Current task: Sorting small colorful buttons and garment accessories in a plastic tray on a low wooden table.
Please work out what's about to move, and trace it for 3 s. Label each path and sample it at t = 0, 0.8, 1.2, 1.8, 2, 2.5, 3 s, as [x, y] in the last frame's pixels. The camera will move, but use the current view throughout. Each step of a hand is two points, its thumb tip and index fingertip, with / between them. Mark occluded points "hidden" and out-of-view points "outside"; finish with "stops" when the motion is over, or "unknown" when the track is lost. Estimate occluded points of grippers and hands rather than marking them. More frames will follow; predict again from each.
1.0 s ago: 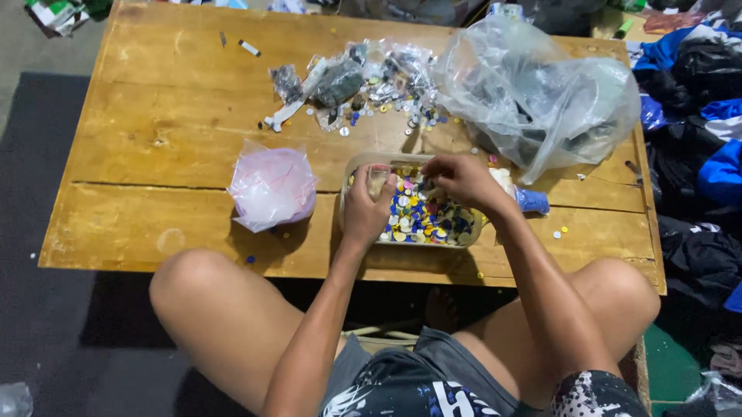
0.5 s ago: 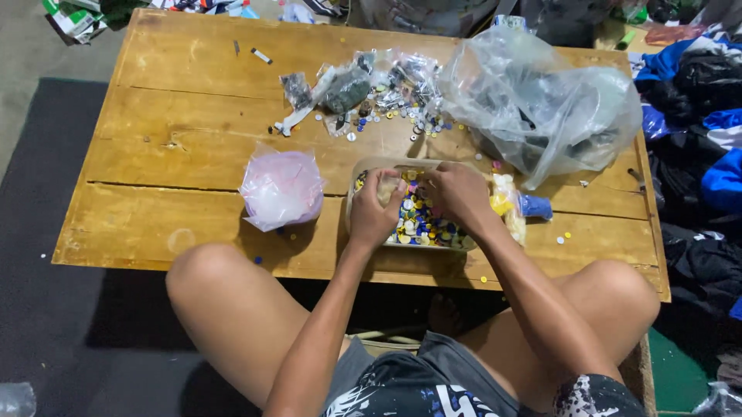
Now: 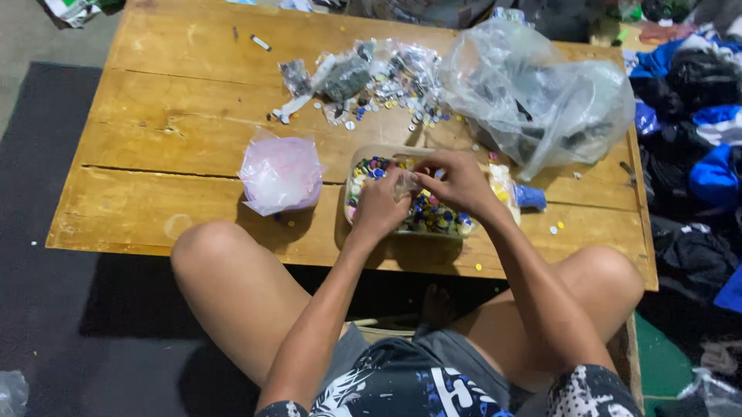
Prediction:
small clear plastic bag of beige buttons: [403, 184] [409, 186] [410, 186] [413, 186] [415, 183] [414, 187] [391, 170]
left hand: [408, 196]/[409, 178] [411, 203]/[415, 183] [420, 202]/[417, 185] [420, 203]/[420, 181] [416, 200]/[417, 178] [428, 199]/[421, 182] [409, 172]/[402, 160]
right hand: [415, 177]/[415, 170] [424, 191]/[417, 174] [428, 188]/[421, 172] [434, 192]/[426, 178] [433, 190]/[426, 168] [435, 185]/[428, 174] [452, 182]/[439, 170]

